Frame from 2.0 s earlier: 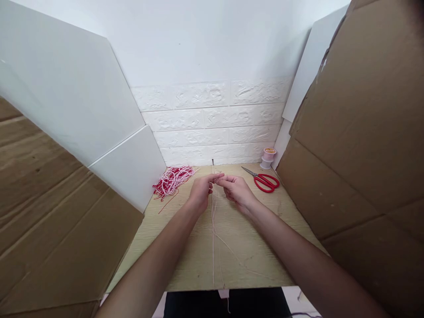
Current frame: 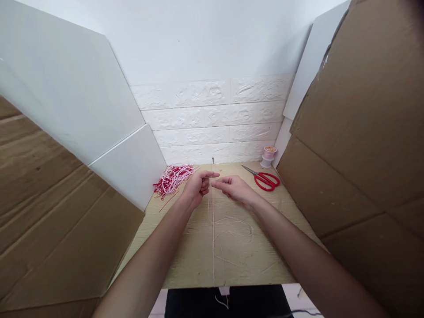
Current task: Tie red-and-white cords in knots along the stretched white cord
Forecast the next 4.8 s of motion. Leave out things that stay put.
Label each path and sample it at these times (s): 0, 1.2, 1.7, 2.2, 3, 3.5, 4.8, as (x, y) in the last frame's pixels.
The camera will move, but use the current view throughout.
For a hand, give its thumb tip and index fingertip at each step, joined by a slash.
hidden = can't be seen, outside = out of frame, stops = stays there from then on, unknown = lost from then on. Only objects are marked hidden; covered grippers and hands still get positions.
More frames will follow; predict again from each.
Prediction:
loose pale pink cord: (224, 218) (222, 224) (222, 224) (221, 222) (220, 223) (222, 228) (222, 234)
left hand: (214, 173)/(218, 175) (215, 179)/(217, 182) (212, 183)/(212, 185) (212, 185)/(208, 187) (212, 188)/(209, 191) (213, 186)/(208, 191) (210, 185)/(212, 186)
right hand: (211, 183)/(216, 190) (220, 192)/(222, 197) (220, 194)/(221, 198) (220, 197)/(221, 201) (217, 195)/(224, 206) (219, 186)/(217, 186) (216, 186)/(218, 188)

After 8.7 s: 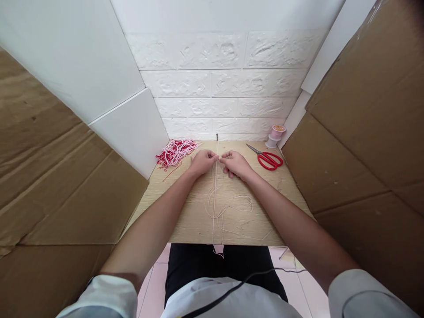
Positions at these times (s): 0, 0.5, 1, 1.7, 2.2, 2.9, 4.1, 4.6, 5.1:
loose pale pink cord: (223, 204) (221, 204) (223, 201) (220, 201) (218, 192) (219, 190) (230, 190) stops
right hand: (219, 159)/(222, 158) (214, 163)/(218, 168) (217, 156)/(219, 158) (215, 163)/(216, 166) (216, 164)/(214, 166) (215, 158)/(217, 164) (217, 138)/(217, 141) stops

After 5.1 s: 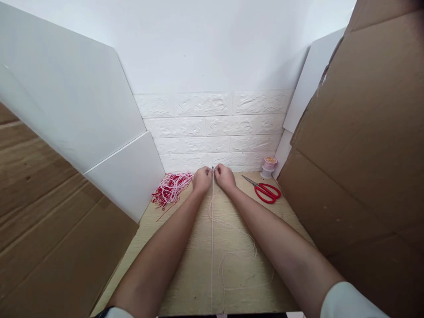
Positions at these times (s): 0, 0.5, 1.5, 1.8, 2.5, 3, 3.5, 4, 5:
loose pale pink cord: (232, 230) (232, 231) (233, 232) (233, 233) (217, 176) (216, 174) (215, 175) (226, 203) (217, 185)
left hand: (211, 171)/(212, 173) (211, 171)/(212, 172) (211, 171)/(211, 172) (212, 173)/(212, 174) (198, 170)/(198, 172) (173, 153)/(174, 151) unknown
right hand: (216, 171)/(216, 173) (217, 171)/(217, 171) (213, 174)/(215, 178) (216, 174)/(215, 179) (243, 180)/(240, 174) (252, 171)/(257, 157) (245, 174)/(245, 177) (230, 210)/(237, 220) (230, 194)/(224, 188)

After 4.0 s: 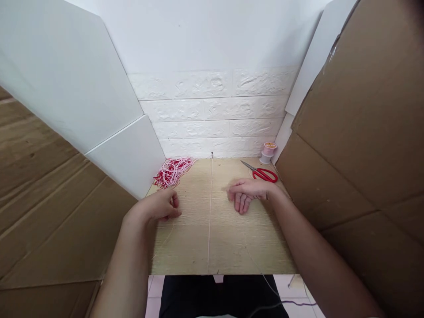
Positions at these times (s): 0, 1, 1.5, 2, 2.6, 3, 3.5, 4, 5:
loose pale pink cord: (222, 185) (215, 169) hidden hidden hidden hidden hidden hidden hidden
left hand: (179, 215)/(175, 208) (206, 162)/(202, 166) (215, 158)/(210, 157) unknown
right hand: (225, 191)/(232, 200) (227, 177)/(221, 172) (225, 179)/(220, 175) (224, 179)/(220, 176) (225, 180)/(221, 177) (225, 180)/(222, 177) (226, 180)/(222, 177) (221, 186)/(219, 188) (216, 244)/(213, 246)

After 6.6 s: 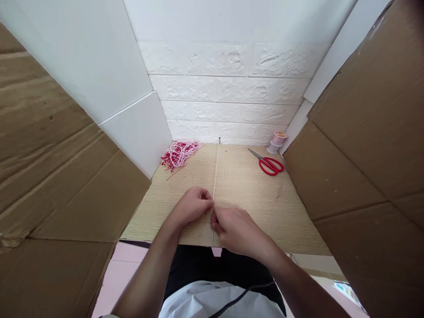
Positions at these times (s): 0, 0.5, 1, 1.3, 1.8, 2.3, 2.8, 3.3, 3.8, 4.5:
left hand: (211, 205)/(211, 207) (210, 205)/(210, 207) (210, 205)/(210, 208) (211, 207)/(210, 210) (212, 217)/(211, 222) (213, 217)/(210, 224) (216, 216)/(212, 225) (209, 246)/(211, 231) (204, 238)/(210, 241) (203, 266)/(210, 279)
right hand: (220, 228)/(217, 228) (217, 225)/(220, 226) (217, 228)/(218, 229) (218, 241)/(216, 244) (218, 251)/(218, 256) (219, 208)/(217, 215) (213, 209)/(214, 213) (213, 213)/(216, 219) (213, 218)/(216, 224) (215, 230)/(216, 241)

